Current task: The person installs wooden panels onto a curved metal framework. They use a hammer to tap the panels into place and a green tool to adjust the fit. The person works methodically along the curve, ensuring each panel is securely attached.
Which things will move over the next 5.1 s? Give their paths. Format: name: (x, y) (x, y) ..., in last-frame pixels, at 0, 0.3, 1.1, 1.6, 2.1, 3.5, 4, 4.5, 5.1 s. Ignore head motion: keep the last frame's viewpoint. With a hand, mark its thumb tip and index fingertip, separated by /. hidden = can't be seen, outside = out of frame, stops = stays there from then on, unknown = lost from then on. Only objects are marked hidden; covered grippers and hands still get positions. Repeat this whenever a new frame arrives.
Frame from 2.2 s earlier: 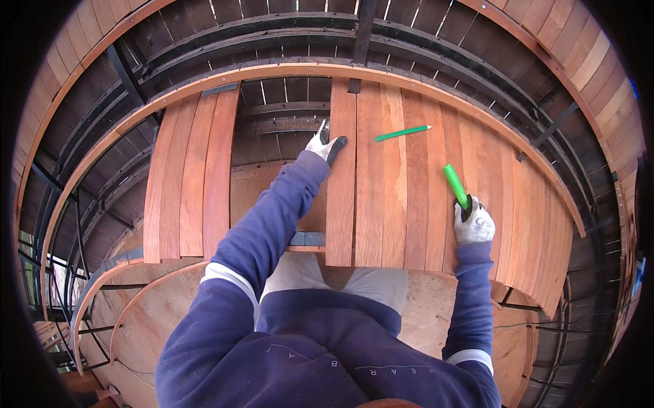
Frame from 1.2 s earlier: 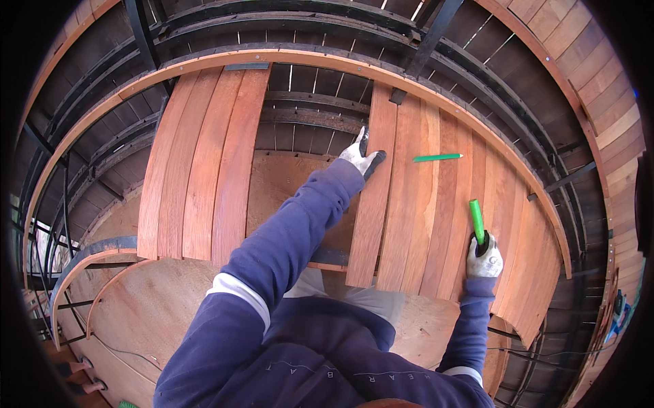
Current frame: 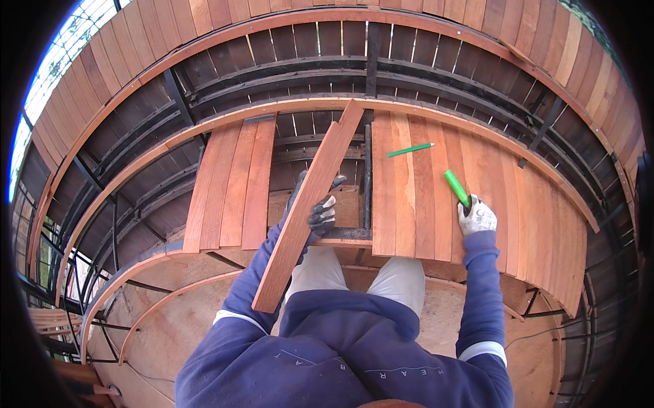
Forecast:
notched reddish wooden plank: (308, 204) (308, 231) (308, 275) (310, 278) (312, 279) (311, 277) (314, 275) (311, 276) (307, 277)
green-handled metal file: (466, 202) (468, 202) (427, 250) (367, 235) (368, 229) (371, 237) (368, 230) (367, 242) (377, 243)
left hand: (302, 176)/(344, 181) (294, 242)/(334, 229) (299, 301)/(319, 283) (302, 290)/(307, 309) (305, 296)/(326, 288) (304, 299)/(323, 293) (304, 299)/(323, 292) (302, 296)/(323, 289) (297, 292)/(321, 291)
right hand: (462, 204)/(472, 199) (464, 203)/(473, 198) (412, 241)/(414, 226) (357, 234)/(354, 221) (360, 234)/(354, 217) (346, 244)/(355, 225) (346, 238)/(350, 221) (347, 246)/(347, 225) (352, 250)/(354, 226)

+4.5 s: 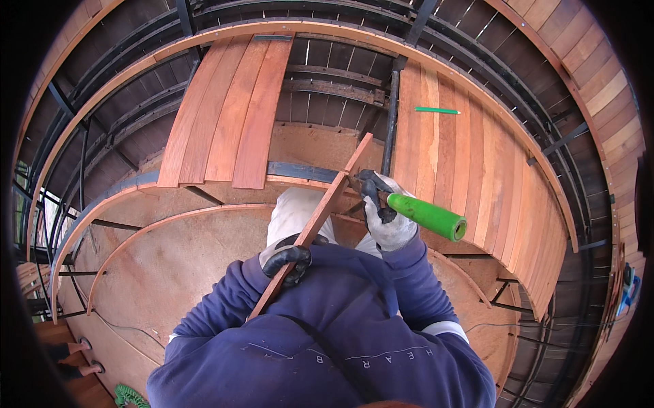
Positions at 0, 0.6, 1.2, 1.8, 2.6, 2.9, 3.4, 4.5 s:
green-handled metal file: (390, 200) (400, 203) (412, 207) (387, 213) (417, 256) (404, 252) (415, 239) (417, 257)
left hand: (303, 251)/(323, 243) (297, 246)/(320, 245) (299, 250)/(320, 245) (308, 263)/(318, 240) (292, 266)/(287, 225) (296, 276)/(301, 234) (300, 264)/(294, 224) (304, 269)/(302, 231)
right hand: (366, 199)/(372, 175) (369, 205)/(378, 178) (383, 203)/(394, 178) (364, 208)/(368, 181) (390, 235)/(396, 216) (382, 230)/(393, 211) (390, 229)/(395, 204) (392, 230)/(394, 206)

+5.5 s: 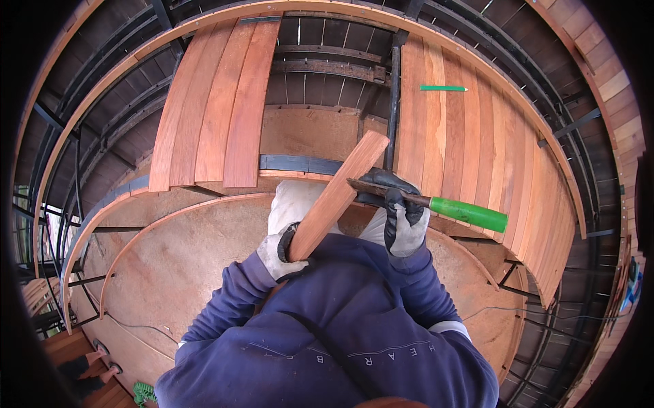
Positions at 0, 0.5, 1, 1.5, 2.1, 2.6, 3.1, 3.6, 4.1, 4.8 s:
notched reddish wooden plank: (321, 216) (319, 216) (317, 214) (318, 215) (317, 212) (314, 211) (312, 209) (319, 186) (335, 147) (376, 113)
green-handled metal file: (422, 201) (449, 270) (420, 196) (405, 237) (407, 238) (386, 235) (394, 230) (454, 222) (521, 207) (520, 209)
left hand: (305, 265)/(302, 226) (304, 264)/(301, 226) (305, 263)/(300, 226) (303, 263)/(299, 226) (304, 262)/(297, 223) (304, 262)/(292, 220) (306, 256)/(285, 210) (307, 215)/(299, 194) (338, 104)/(332, 109) (374, 81)/(367, 84)
right hand: (392, 204)/(388, 178) (420, 248)/(419, 221) (395, 200)/(394, 180) (379, 227)/(387, 202) (385, 223)/(394, 203) (361, 219)/(370, 199) (364, 219)/(378, 196) (440, 210)/(435, 191) (517, 194)/(508, 185) (518, 199)/(510, 189)

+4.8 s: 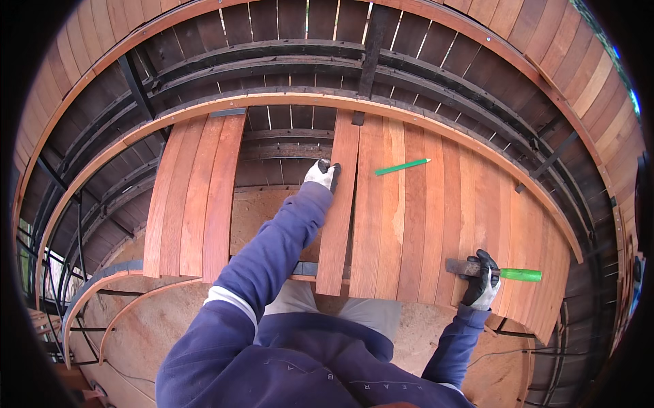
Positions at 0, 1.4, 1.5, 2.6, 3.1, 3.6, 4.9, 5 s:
green-handled metal file: (493, 271) (494, 271) (494, 272) (494, 272) (492, 263) (500, 319) (345, 375) (349, 378)
left hand: (338, 166)/(333, 169) (348, 169)/(343, 168) (348, 169)/(343, 167) (345, 163)/(342, 165) (311, 145)/(303, 150) (306, 259)/(303, 239) (296, 255)/(293, 240) (292, 263)/(287, 239)
right hand: (488, 263)/(482, 253) (488, 261)/(483, 252) (488, 261)/(484, 251) (486, 262)/(483, 253) (484, 257)/(481, 248) (500, 310)/(497, 291) (347, 395)/(336, 384) (345, 402)/(334, 392)

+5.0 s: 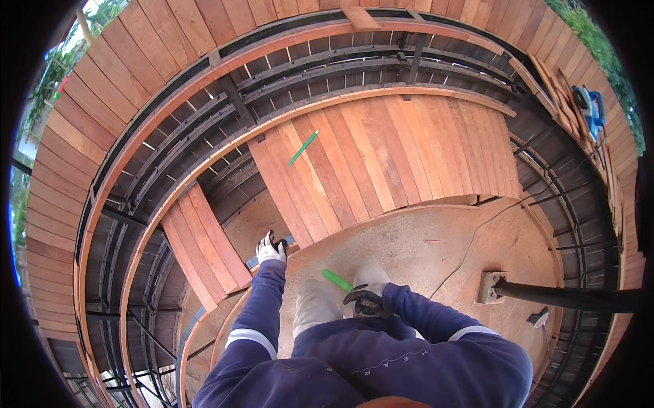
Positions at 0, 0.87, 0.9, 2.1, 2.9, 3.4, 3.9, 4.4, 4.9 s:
green-handled metal file: (353, 291) (400, 388) (399, 386) (445, 328) hidden hidden (425, 331) (410, 343) (374, 376)
left hand: (281, 243)/(269, 232) (309, 252)/(306, 256) (312, 253)/(309, 257) (370, 275)/(362, 281) (389, 230)/(387, 237) (355, 262)/(354, 256) (360, 255)/(356, 251) (348, 252)/(346, 248) (370, 307)/(362, 302)
right hand: (360, 308)/(350, 305) (392, 390)/(393, 388) (388, 391)/(389, 389) (440, 332)/(439, 333) (436, 333)/(434, 336) (429, 344)/(427, 344) (416, 332)/(417, 336) (399, 345)/(401, 347) (367, 377)/(367, 375)

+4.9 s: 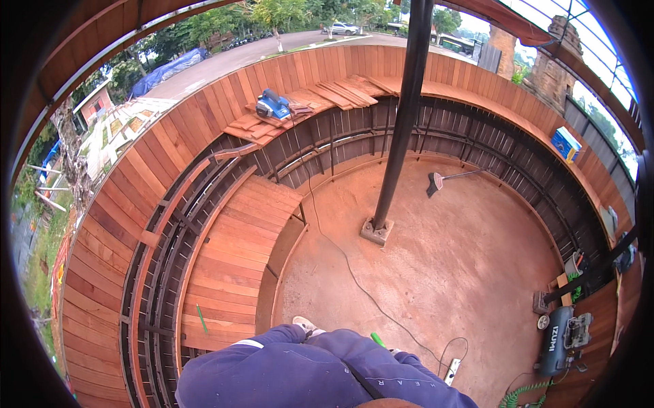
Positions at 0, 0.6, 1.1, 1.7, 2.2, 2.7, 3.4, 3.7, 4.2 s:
green-handled metal file: (382, 346) (405, 344) (426, 341) (423, 280) (417, 234) (426, 230) (501, 180) (516, 175) (527, 180)
left hand: (317, 333)/(312, 336) (325, 327)/(319, 327) (337, 307)/(331, 306) (411, 277)/(410, 279) (415, 238)/(409, 237) (424, 231)/(421, 233) (500, 182)/(498, 182) (516, 172)/(515, 174) (522, 174)/(521, 178)
right hand: (377, 351)/(381, 351) (401, 376)/(403, 377) (422, 346)/(421, 349) (415, 284)/(414, 286) (468, 271)/(467, 277) (492, 269)/(492, 272) (511, 188)/(507, 192) (515, 178)/(511, 180) (527, 177)/(524, 178)

